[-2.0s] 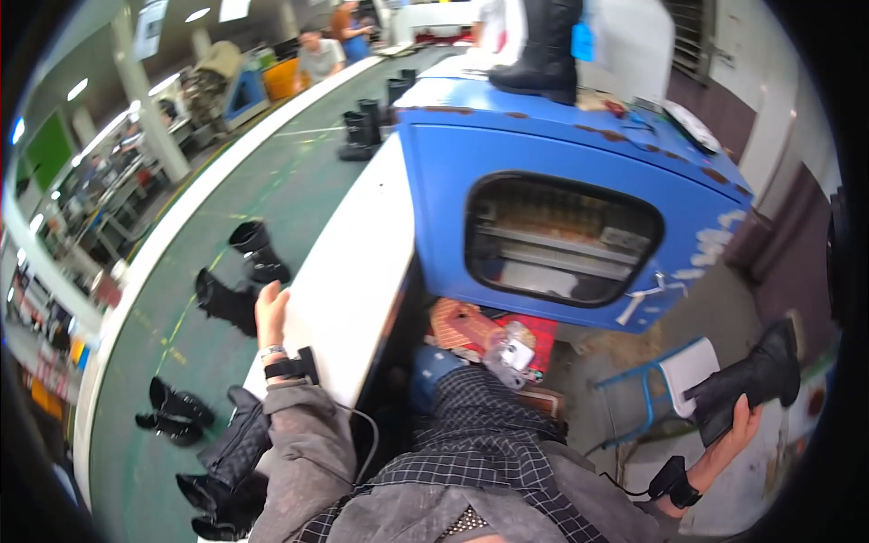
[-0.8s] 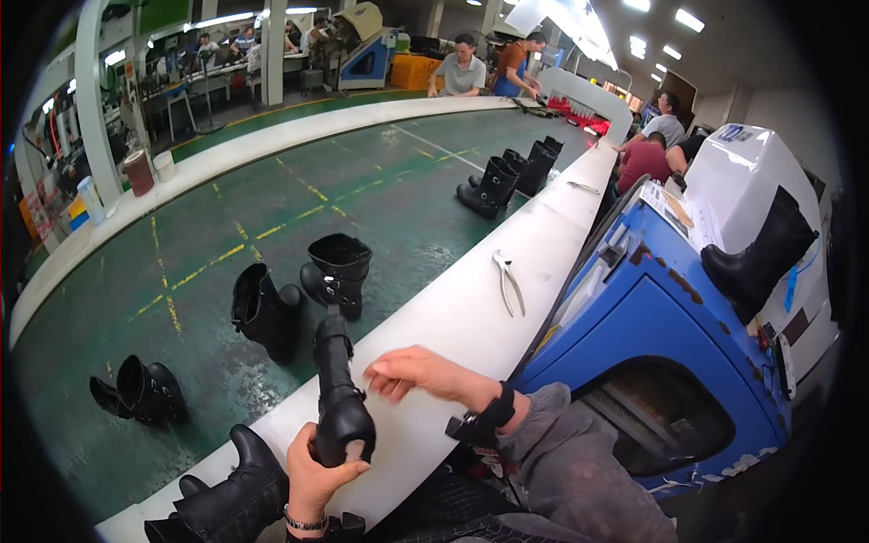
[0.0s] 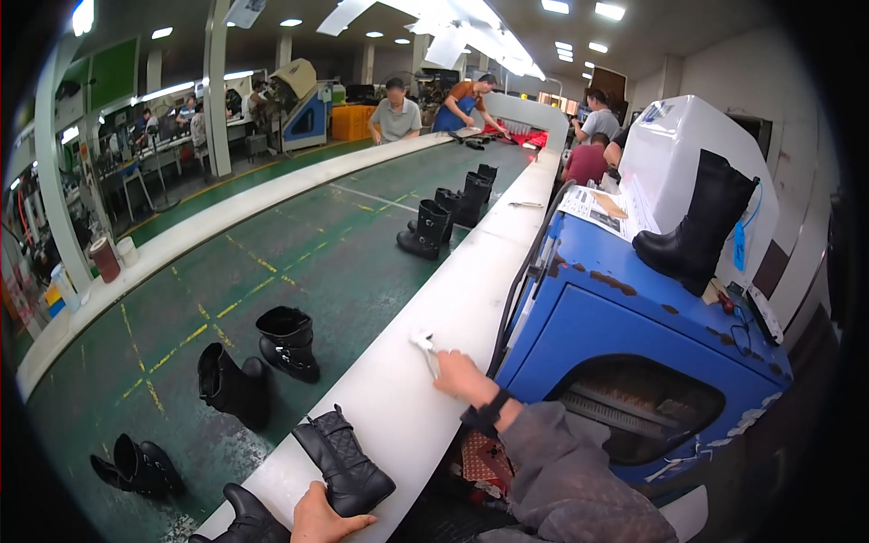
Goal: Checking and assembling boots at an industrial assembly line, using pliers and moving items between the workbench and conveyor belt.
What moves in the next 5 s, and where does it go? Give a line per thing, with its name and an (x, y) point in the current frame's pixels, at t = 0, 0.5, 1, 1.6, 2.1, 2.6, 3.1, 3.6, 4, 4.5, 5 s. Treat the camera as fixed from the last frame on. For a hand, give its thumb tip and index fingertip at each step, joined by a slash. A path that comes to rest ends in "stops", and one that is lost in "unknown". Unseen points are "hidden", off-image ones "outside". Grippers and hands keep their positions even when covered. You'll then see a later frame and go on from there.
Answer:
black quilted zip boot: (344, 462) (348, 464) (361, 483) (388, 475) (386, 473) (388, 472) (383, 473) (390, 477) (417, 512) (396, 469) (399, 470)
metal pliers: (428, 350) (403, 441) (451, 457) (461, 476) (450, 491) (501, 400) (538, 312) (556, 330) (554, 356) (591, 318) (562, 341)
left hand: (377, 518)/(333, 493) (370, 514)/(320, 488) (391, 525)/(343, 509) (415, 513)/(366, 499) (415, 513)/(365, 498) (412, 515)/(361, 499) (413, 514)/(363, 501) (410, 513)/(355, 490) (448, 450)/(388, 393) (424, 507)/(362, 461) (424, 511)/(364, 465)
right hand: (438, 378)/(442, 365) (441, 450)/(433, 434) (452, 478)/(463, 469) (452, 500)/(451, 494) (443, 512)/(445, 508) (472, 430)/(470, 432) (505, 324)/(505, 321) (530, 354)/(527, 342) (532, 390)/(525, 376) (557, 347)/(553, 332) (538, 365)/(531, 351)

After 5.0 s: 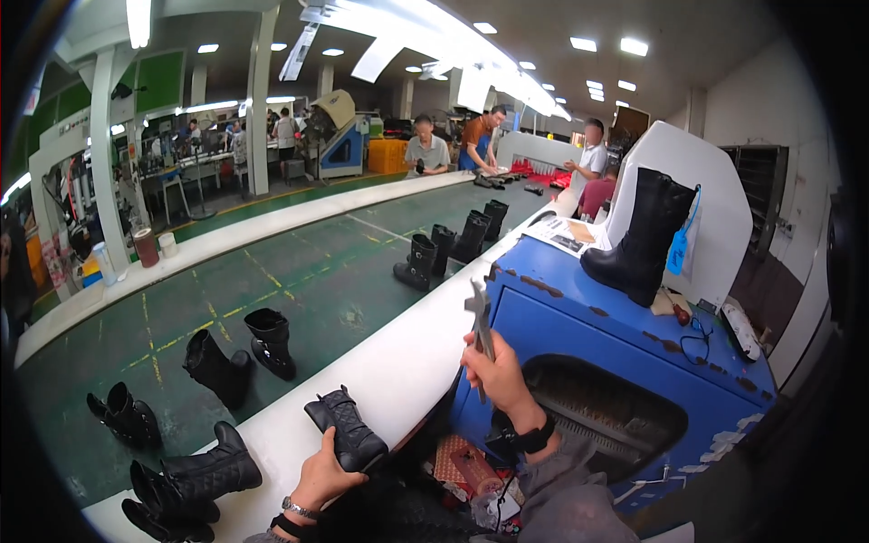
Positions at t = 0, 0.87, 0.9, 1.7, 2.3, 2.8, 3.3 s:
black quilted zip boot: (348, 430) (337, 369) (340, 369) (348, 382) (346, 383) (352, 392) (359, 415)
metal pliers: (481, 326) (384, 407) (388, 406) (395, 419) (398, 419) (406, 431) (422, 452)
left hand: (367, 479)/(326, 428) (368, 401)/(331, 371) (368, 401)/(331, 369) (369, 419)/(334, 379) (367, 421)/(334, 384) (370, 429)/(339, 392) (376, 459)/(342, 412)
right hand: (468, 351)/(466, 339) (401, 429)/(394, 416) (404, 427)/(397, 415) (406, 437)/(399, 430) (409, 439)/(404, 435) (413, 452)/(410, 443) (431, 477)/(429, 471)

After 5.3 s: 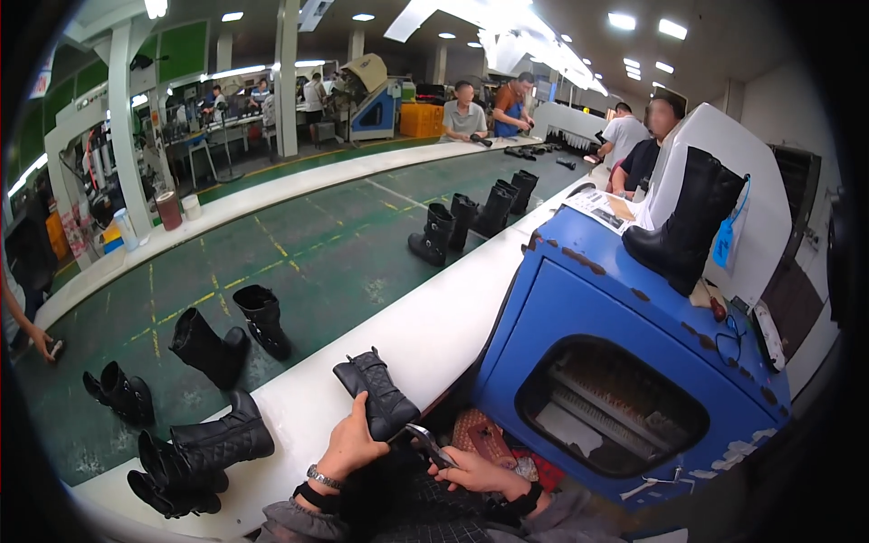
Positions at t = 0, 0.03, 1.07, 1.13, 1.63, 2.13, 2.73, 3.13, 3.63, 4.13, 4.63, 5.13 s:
metal pliers: (429, 445) (430, 446) (428, 450) (427, 451) (435, 449) (445, 435) (436, 438) (437, 436) (444, 432) (459, 428) (450, 419) (462, 418)
black boot with silver buckles: (209, 349) (209, 349) (209, 349) (209, 349) (209, 349) (209, 349) (209, 349) (217, 355) (239, 336) (282, 309) stops
black boot with silver buckles: (262, 320) (262, 320) (262, 320) (262, 320) (262, 320) (262, 320) (262, 320) (242, 338) (253, 317) (340, 313) stops
left hand: (385, 445)/(360, 393) (385, 445)/(360, 393) (386, 446)/(361, 393) (385, 446)/(359, 394) (390, 444)/(367, 394) (253, 314)/(225, 289) (195, 358)/(179, 351) (246, 306)/(228, 317) (244, 297)/(245, 306) (257, 262)/(243, 262) (125, 315)/(107, 329) (204, 337)/(189, 315)
right hand: (438, 473)/(430, 464) (438, 473)/(430, 464) (440, 475)/(432, 465) (438, 475)/(429, 465) (444, 476)/(434, 462) (454, 465)/(442, 451) (446, 464)/(434, 453) (445, 464)/(433, 454) (452, 459)/(440, 449) (455, 459)/(445, 448) (450, 448)/(441, 440) (458, 448)/(449, 437)

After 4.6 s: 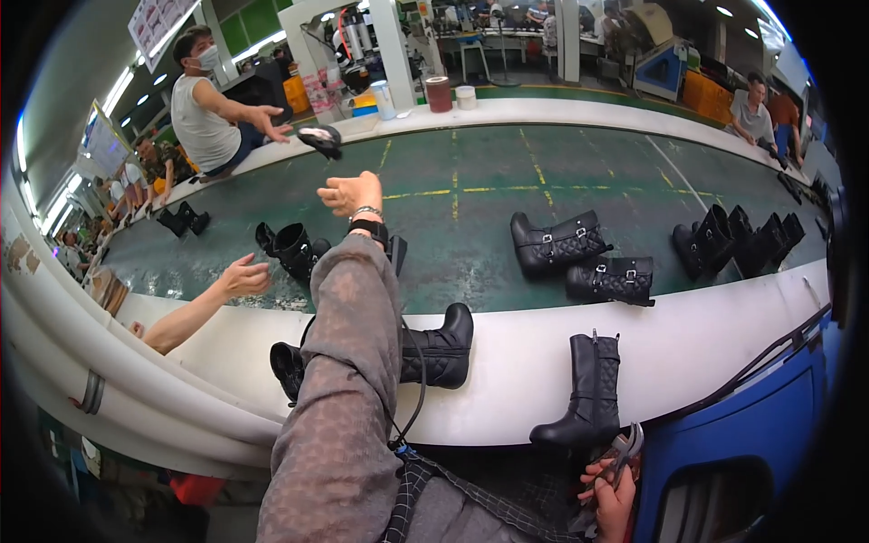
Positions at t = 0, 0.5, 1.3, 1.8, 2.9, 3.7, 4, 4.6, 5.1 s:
metal pliers: (625, 452) (633, 457) (613, 454) (616, 464) (581, 466) (577, 464) (604, 456) (575, 463) (577, 460)
black zip boot without outsole: (322, 141) (322, 141) (629, 298) (690, 336) stops
left hand: (359, 179)/(332, 186) (445, 230)/(437, 201) (578, 304)/(593, 271) (669, 309)/(653, 272) (559, 443)/(586, 382) stops
right hand: (601, 478)/(601, 464) (605, 482)/(608, 465) (594, 480)/(598, 464) (592, 494)/(597, 477) (570, 494)/(571, 472) (567, 485)/(572, 471) (586, 484)/(591, 470) (565, 489)/(569, 471) (567, 483)/(573, 469)

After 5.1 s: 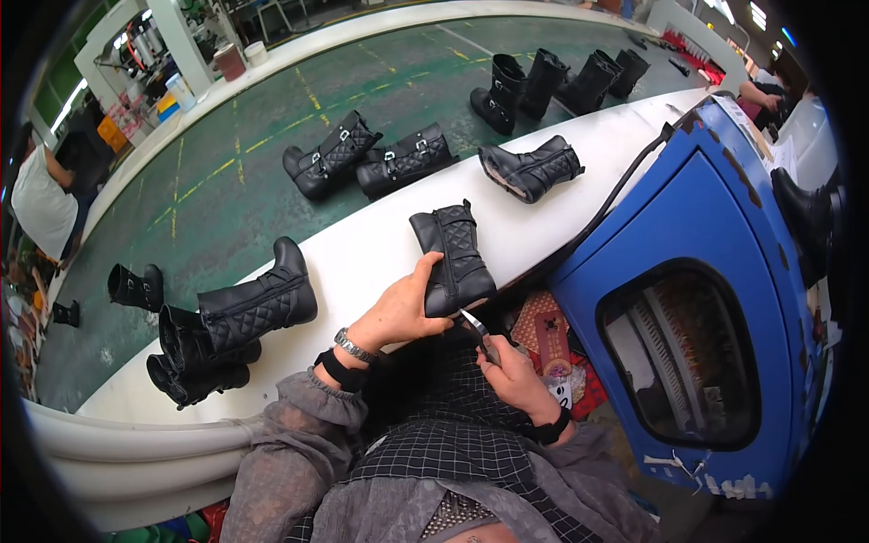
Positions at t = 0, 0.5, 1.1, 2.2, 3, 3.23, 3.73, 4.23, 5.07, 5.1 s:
black quilted zip boot: (454, 258) (454, 262) (449, 263) (449, 264) (436, 261) (441, 264) (443, 269) (460, 263) (461, 251) (460, 250)
metal pliers: (481, 335) (474, 334) (470, 333) (469, 336) (469, 332) (468, 339) (465, 355) (478, 355) (492, 328) (491, 327)
left hand: (446, 322)/(438, 253) (447, 327)/(438, 256) (445, 329)/(436, 259) (443, 330)/(435, 261) (448, 323)/(406, 273) (441, 325)/(408, 290) (434, 331)/(409, 298) (460, 325)/(434, 289) (458, 316)/(430, 283) (458, 317)/(430, 283)
right hand: (485, 362)/(482, 345) (473, 355)/(474, 344) (484, 367)/(476, 344) (478, 363)/(475, 345) (459, 341)/(467, 343) (458, 344)/(465, 347) (446, 350)/(452, 346) (450, 348)/(450, 336) (488, 347)/(494, 341) (488, 348)/(494, 342)

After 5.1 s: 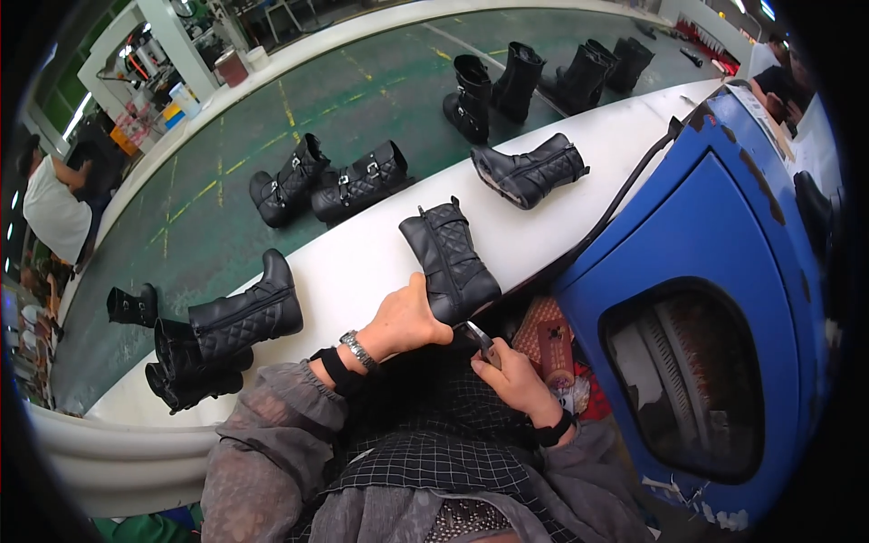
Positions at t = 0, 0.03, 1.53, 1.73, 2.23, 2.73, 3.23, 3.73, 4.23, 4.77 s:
right hand: (476, 363)/(485, 356) (476, 363)/(485, 357) (459, 343)/(471, 346) (456, 340)/(466, 343) (466, 336)/(471, 335) (474, 359)/(476, 346) (475, 354)/(482, 344) (464, 335)/(474, 342) stops

